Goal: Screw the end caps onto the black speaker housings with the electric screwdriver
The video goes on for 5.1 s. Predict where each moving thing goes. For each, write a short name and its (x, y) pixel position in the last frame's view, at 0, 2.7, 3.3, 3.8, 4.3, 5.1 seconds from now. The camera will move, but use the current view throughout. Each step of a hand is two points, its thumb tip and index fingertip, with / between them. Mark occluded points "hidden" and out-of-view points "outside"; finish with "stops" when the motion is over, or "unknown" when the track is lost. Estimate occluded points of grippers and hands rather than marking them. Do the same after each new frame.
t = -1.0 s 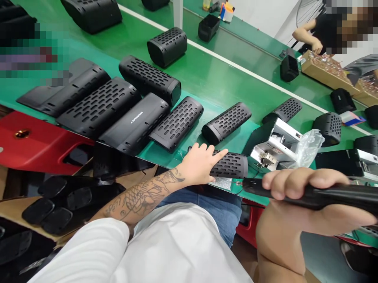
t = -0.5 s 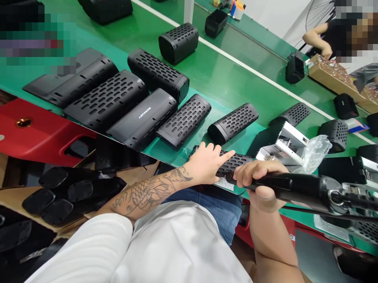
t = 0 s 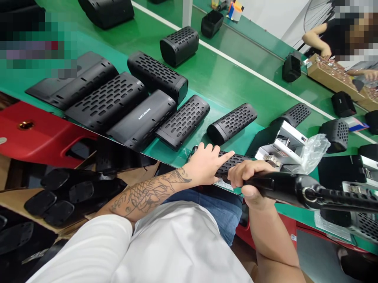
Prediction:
black electric screwdriver: (278, 185) (262, 219) (228, 186) (236, 196) (374, 220) (331, 164)
black perforated speaker housing: (223, 164) (220, 166) (216, 163) (219, 164) (244, 70) (245, 81)
black perforated speaker housing: (180, 46) (180, 46) (180, 46) (180, 46) (180, 46) (203, 51)
left hand: (218, 176)/(231, 152) (202, 184)/(210, 160) (203, 179)/(207, 148) (202, 181)/(206, 150) (223, 95)/(204, 69) (227, 69)/(215, 56)
right hand: (243, 194)/(245, 182) (288, 266)/(268, 217) (199, 195)/(206, 184) (212, 213)/(217, 196) outside (308, 150)/(306, 156)

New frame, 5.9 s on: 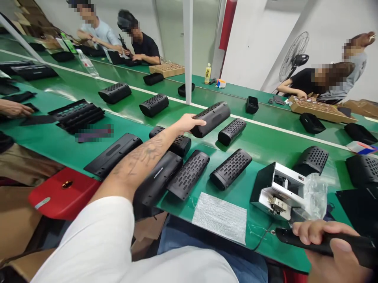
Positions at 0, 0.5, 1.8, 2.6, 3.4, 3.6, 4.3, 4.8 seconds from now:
black electric screwdriver: (331, 244) outside (306, 268) (331, 213) (278, 264) (275, 258) (291, 246) (325, 215)
black perforated speaker housing: (211, 119) (233, 220) (232, 217) stops
left hand: (207, 124)/(201, 120) (203, 233)/(225, 205) (206, 229)/(221, 202) (211, 231)/(216, 204) (213, 231)/(215, 202) stops
right hand: (332, 238)/(325, 233) outside outside/(289, 261) (311, 199)/(317, 205) (267, 274)/(269, 255) (256, 260)/(258, 248) (293, 257)/(286, 238) (313, 203)/(318, 207)

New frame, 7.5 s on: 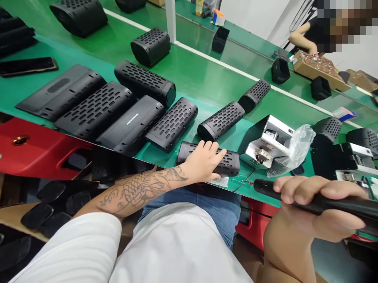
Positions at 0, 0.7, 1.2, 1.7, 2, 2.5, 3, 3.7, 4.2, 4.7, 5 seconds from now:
black electric screwdriver: (322, 203) (287, 191) (280, 177) (281, 191) (279, 191) (307, 153) (280, 194) (251, 187) (277, 177) (327, 163) (317, 159)
black perforated speaker housing: (209, 159) (209, 162) (209, 163) (210, 164) (209, 164) (212, 164) (215, 165) (216, 166) (215, 166) stops
left hand: (217, 176)/(222, 151) (216, 177)/(224, 154) (216, 177)/(224, 155) (217, 178)/(225, 156) (216, 178)/(225, 156) (223, 181)/(227, 156) (208, 176)/(213, 151) (207, 178)/(213, 151) (207, 176)/(213, 151) (209, 176)/(213, 156) (196, 175)/(199, 150)
right hand: (355, 223)/(325, 198) (274, 197)/(272, 184) (263, 180)/(266, 174) (256, 196)/(262, 189) (252, 199)/(258, 190) (292, 139)/(295, 149) (305, 210)/(290, 189) (220, 198)/(231, 186) (269, 178)/(270, 171) (330, 151)/(332, 155) (310, 145)/(307, 153)

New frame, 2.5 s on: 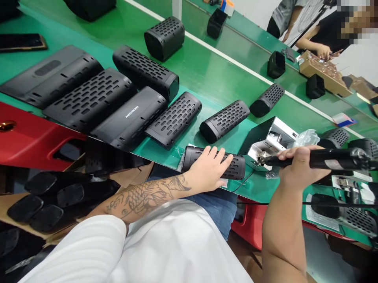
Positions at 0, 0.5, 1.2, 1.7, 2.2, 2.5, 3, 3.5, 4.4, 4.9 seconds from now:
black electric screwdriver: (316, 160) (294, 203) (264, 195) (291, 185) (334, 170) (323, 166) (293, 196) (216, 183) (215, 175) (340, 160)
black perforated speaker housing: (214, 163) (216, 164) (216, 165) (215, 165) (216, 164) (215, 163) (212, 163) (207, 163) (207, 165) (203, 128)
left hand: (224, 180)/(230, 156) (209, 175)/(216, 150) (208, 177)/(216, 150) (208, 175)/(215, 150) (210, 175)/(216, 155) (197, 173)/(202, 148) (197, 178)/(197, 147) (199, 179)/(201, 150) (197, 179)/(201, 151) (182, 154)/(162, 116)
right hand: (303, 144)/(302, 154) (325, 225)/(304, 198) (230, 204)/(240, 191) (283, 186)/(281, 177) (339, 159)/(340, 162) (318, 151)/(314, 158) (314, 208)/(308, 189) (195, 188)/(203, 179) (173, 185)/(191, 176) (331, 142)/(326, 150)

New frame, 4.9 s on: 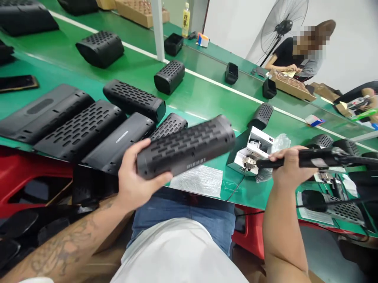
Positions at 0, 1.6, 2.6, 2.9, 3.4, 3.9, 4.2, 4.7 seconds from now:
black electric screwdriver: (301, 160) (286, 188) (291, 210) (271, 200) (268, 198) (287, 158) (291, 170) (250, 196)
black perforated speaker housing: (186, 147) (225, 107) stops
black perforated speaker housing: (169, 77) (184, 73) (204, 177) stops
left hand: (171, 171)/(150, 140) (194, 76)/(179, 76) (180, 187)/(197, 167) (181, 188)/(197, 168) (181, 188)/(197, 168) (185, 187)/(193, 162) (186, 190)/(184, 159) (188, 190)/(186, 161)
right hand: (291, 145)/(291, 152) (290, 188)/(281, 186) (272, 207)/(271, 201) (250, 199)/(254, 195) (242, 202)/(250, 199) (275, 147)/(279, 155) (280, 160)/(283, 169) (238, 197)/(241, 191)

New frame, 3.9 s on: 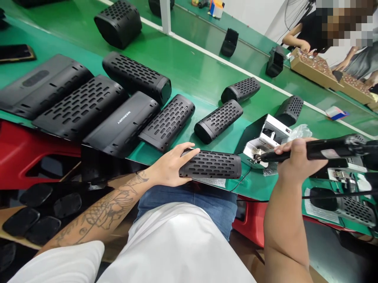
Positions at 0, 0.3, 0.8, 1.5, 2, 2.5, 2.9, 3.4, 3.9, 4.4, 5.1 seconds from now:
black electric screwdriver: (310, 151) (315, 165) (269, 192) (251, 188) (325, 155) (324, 161) (316, 161) (223, 193) (208, 192) (237, 197) (314, 157)
black perforated speaker housing: (210, 165) (208, 164) (204, 165) (201, 165) (209, 165) (210, 165) (207, 166) (200, 166) (200, 167) (203, 173) (214, 184)
left hand: (189, 174)/(199, 149) (190, 177)/(189, 146) (192, 177)/(191, 148) (193, 179)/(192, 148) (194, 178)/(194, 150) (195, 178)/(195, 150) (197, 179)/(196, 151) (199, 181)/(197, 151) (199, 181)/(199, 152) (198, 187)/(193, 158) (207, 190)/(229, 177)
right hand: (296, 138)/(299, 147) (303, 153)/(303, 164) (253, 191)/(257, 185) (218, 189)/(230, 187) (309, 140)/(311, 148) (305, 146)/(305, 154) (300, 147)/(303, 157) (200, 198)/(213, 183) (173, 200)/(192, 186) (208, 207)/(219, 186) (300, 143)/(297, 152)

